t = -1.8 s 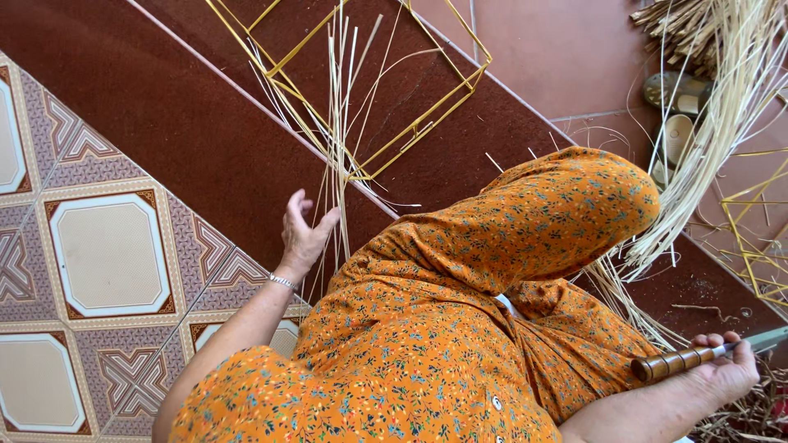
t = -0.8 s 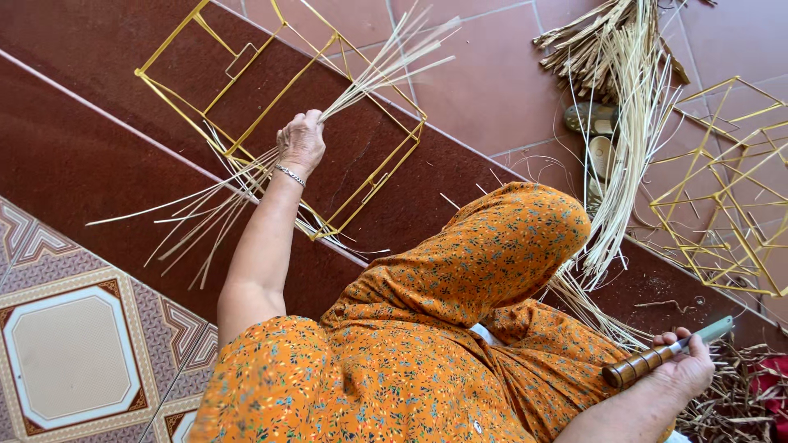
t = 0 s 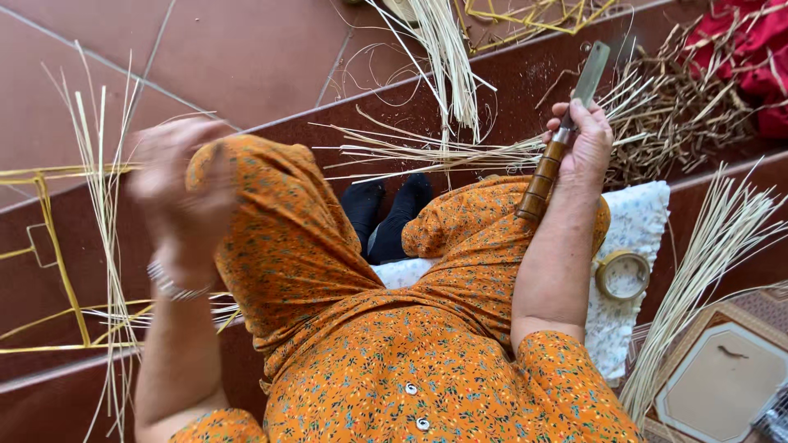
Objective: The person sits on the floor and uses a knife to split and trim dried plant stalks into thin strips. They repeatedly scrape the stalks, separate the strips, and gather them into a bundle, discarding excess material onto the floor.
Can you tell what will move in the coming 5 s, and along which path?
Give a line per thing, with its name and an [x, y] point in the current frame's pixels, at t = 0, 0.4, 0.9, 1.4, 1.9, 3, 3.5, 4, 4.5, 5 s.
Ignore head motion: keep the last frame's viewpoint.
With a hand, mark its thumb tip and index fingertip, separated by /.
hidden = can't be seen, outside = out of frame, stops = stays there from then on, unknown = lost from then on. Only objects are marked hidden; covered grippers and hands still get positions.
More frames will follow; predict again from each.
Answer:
knife with wooden handle: [564, 129] [556, 130] [530, 136] [520, 138] [466, 153] [528, 161] [465, 183] [516, 163] [491, 172] [547, 156]
single thin plant strip: hidden hidden hidden hidden [401, 187] [435, 134] [503, 124] [464, 126] [458, 132] [436, 105]
left hand: [223, 155]/[222, 141] [404, 174]/[404, 164] [401, 165]/[404, 156] [397, 168]/[406, 158] [379, 176]/[385, 174] [421, 141]/[416, 144] [440, 140]/[438, 141] [385, 139]/[381, 147] [416, 140]/[416, 140] [390, 124]/[390, 122]
right hand: [577, 99]/[578, 97] [568, 103]/[569, 96] [544, 110]/[543, 93] [534, 116]/[535, 96] [470, 133]/[456, 103] [534, 132]/[534, 114] [467, 158]/[460, 134] [520, 133]/[521, 112] [493, 144]/[495, 124] [554, 131]/[560, 95]

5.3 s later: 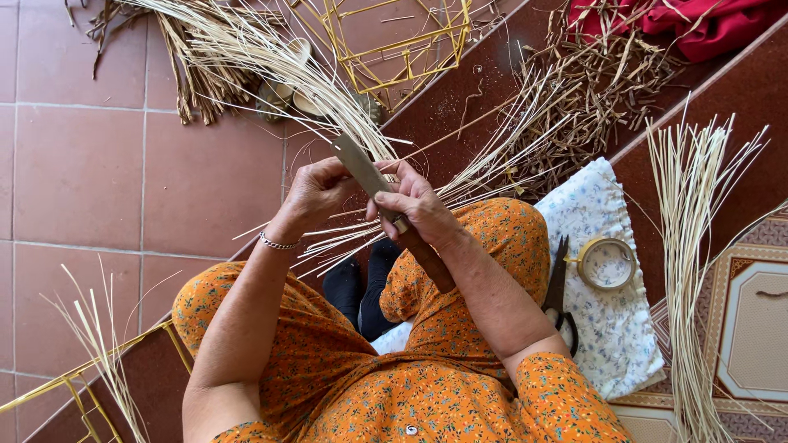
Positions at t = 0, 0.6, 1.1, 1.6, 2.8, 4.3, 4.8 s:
knife with wooden handle: [394, 213] [409, 196] [431, 187] [449, 181] [481, 166] [423, 198] [404, 212]
single thin plant strip: [400, 158] [387, 164] [375, 171] [356, 180] [326, 182] [368, 164] [387, 173]
left hand: [358, 182]/[363, 174] [355, 187]/[358, 187] [330, 197]/[335, 197] [301, 206]/[307, 202] [278, 201]/[285, 199] [353, 177]/[350, 172] [368, 190]/[368, 186]
right hand: [382, 192]/[376, 168] [399, 177]/[399, 163] [424, 162]/[424, 148] [443, 155]/[446, 142] [478, 140]/[484, 125] [414, 176]/[408, 155] [392, 192]/[387, 175]

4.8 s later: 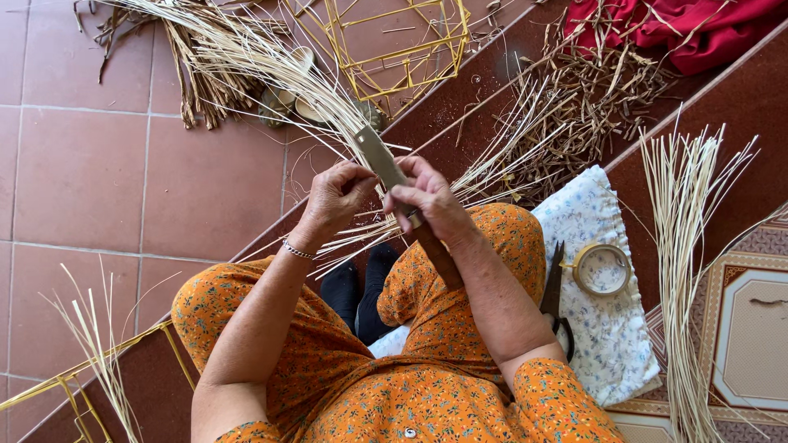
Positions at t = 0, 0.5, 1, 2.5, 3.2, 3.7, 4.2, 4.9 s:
knife with wooden handle: [409, 207] [435, 196] [480, 180] [561, 188] [587, 244] stops
small bunch of thin pale strips: [103, 369] [103, 369] [103, 369] [103, 369] [166, 306] [211, 259] [181, 254] [181, 254]
single thin plant strip: [394, 166] [385, 180] [360, 186] [453, 99] [164, 114] [201, 269] hidden hidden
medium bunch of pale split strips: [443, 199] [443, 199] [443, 199] [443, 199] [401, 101] [444, 146] [379, 99] [356, 58]
left hand: [374, 183]/[374, 178] [362, 195]/[362, 193] [327, 204]/[329, 199] [450, 101]/[450, 102] [157, 138]/[161, 129] [199, 271]/[194, 268] [238, 204]/[234, 198] [360, 39]/[361, 63]
right hand: [398, 186]/[394, 168] [427, 170]/[428, 158] [472, 156]/[474, 143] [564, 200]/[583, 182] [443, 143]/[446, 110] [476, 186]/[485, 161] [448, 125]/[448, 127] [406, 88]/[407, 77]

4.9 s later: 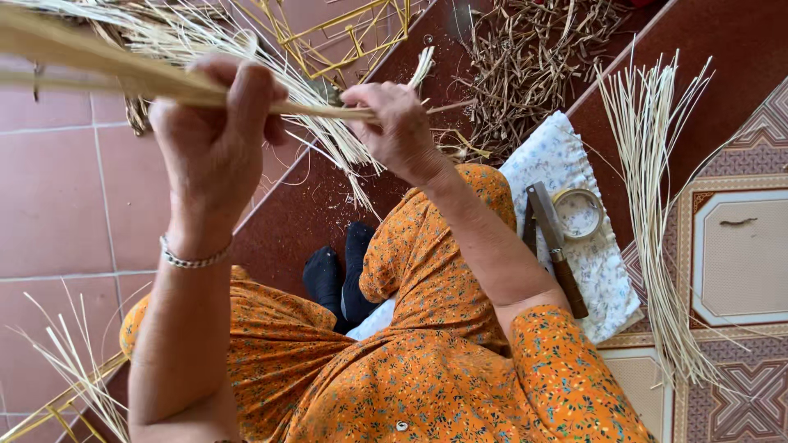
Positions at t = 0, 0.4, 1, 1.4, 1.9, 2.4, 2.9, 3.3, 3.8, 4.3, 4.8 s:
medium bunch of pale split strips: [252, 101] [369, 62] [297, 88] [233, 106] [212, 138] [275, 128] [295, 127] hidden hidden hidden hidden
large bundle of long pale strips: [234, 55] [234, 55] [234, 55] [234, 55] [234, 55] outside outside outside outside outside outside
left hand: [269, 68]/[278, 96] [413, 66]/[401, 76] [358, 90]/[361, 99] [241, 94]/[247, 104] [262, 150]/[276, 149] [315, 146]/[317, 145] [308, 128]/[319, 130] [308, 99]/[310, 103] [310, 61]/[286, 39] [348, 95]/[329, 75] [258, 48]/[266, 58]
right hand: [342, 111]/[341, 99] [379, 129]/[382, 118] [373, 132]/[383, 131] [321, 145]/[332, 147] [330, 148]/[350, 111] [353, 137]/[374, 77] [343, 130]/[351, 108] [323, 159]/[323, 118] [316, 134]/[316, 121] [329, 145]/[328, 126] [324, 164]/[321, 124]

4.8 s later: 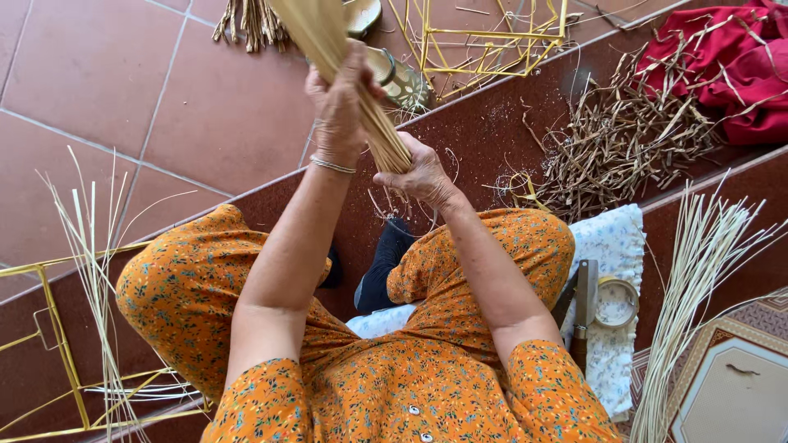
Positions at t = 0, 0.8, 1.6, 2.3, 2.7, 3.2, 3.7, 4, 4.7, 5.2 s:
large bundle of long pale strips: [345, 80] [367, 179] [381, 246] [376, 253] [385, 249] [394, 244] [385, 254] [380, 255] [384, 253] [388, 252]
left hand: [355, 47]/[357, 57] [419, 205]/[410, 179] [423, 224]/[413, 212] [425, 218]/[418, 204] [433, 211]/[427, 200] [422, 206]/[422, 185] [436, 212]/[430, 191] [437, 215]/[428, 191] [439, 218]/[433, 189] [438, 216]/[432, 199]
right hand: [375, 179]/[384, 136] [450, 153]/[453, 159] [557, 178]/[556, 117] [562, 195]/[525, 133] [540, 196]/[542, 184] [643, 192]/[628, 182] [479, 202]/[479, 201] [481, 208]/[477, 202] [493, 202]/[496, 203] [544, 189]/[555, 132]

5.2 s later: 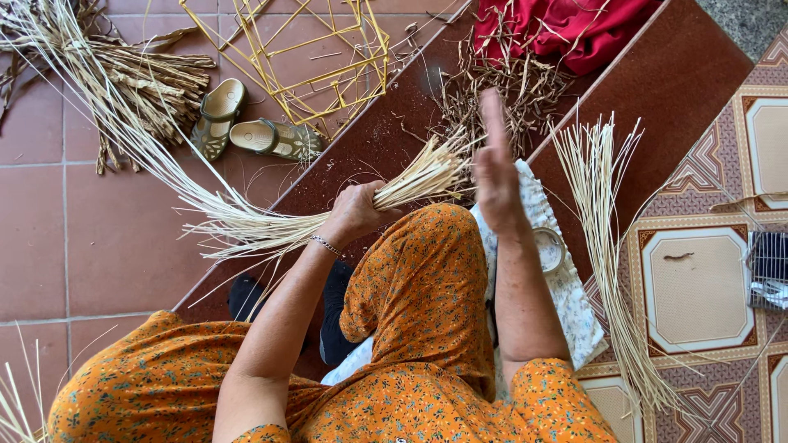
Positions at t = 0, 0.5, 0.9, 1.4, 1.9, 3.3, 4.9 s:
large bundle of long pale strips: [323, 224] [318, 204] [347, 179] [324, 190] [320, 179] [313, 160] [321, 165]
left hand: [401, 213]/[392, 199] [418, 198]/[414, 186] [416, 212]/[406, 190] [300, 180]/[327, 166] [326, 178]/[339, 161] [350, 178]/[351, 144] [352, 169]/[352, 149]
right hand: [477, 157]/[478, 107] [405, 196]/[385, 158] [447, 185]/[443, 181] [430, 192]/[432, 198] [417, 228]/[432, 222] [363, 175]/[366, 162] [369, 191]/[378, 163]

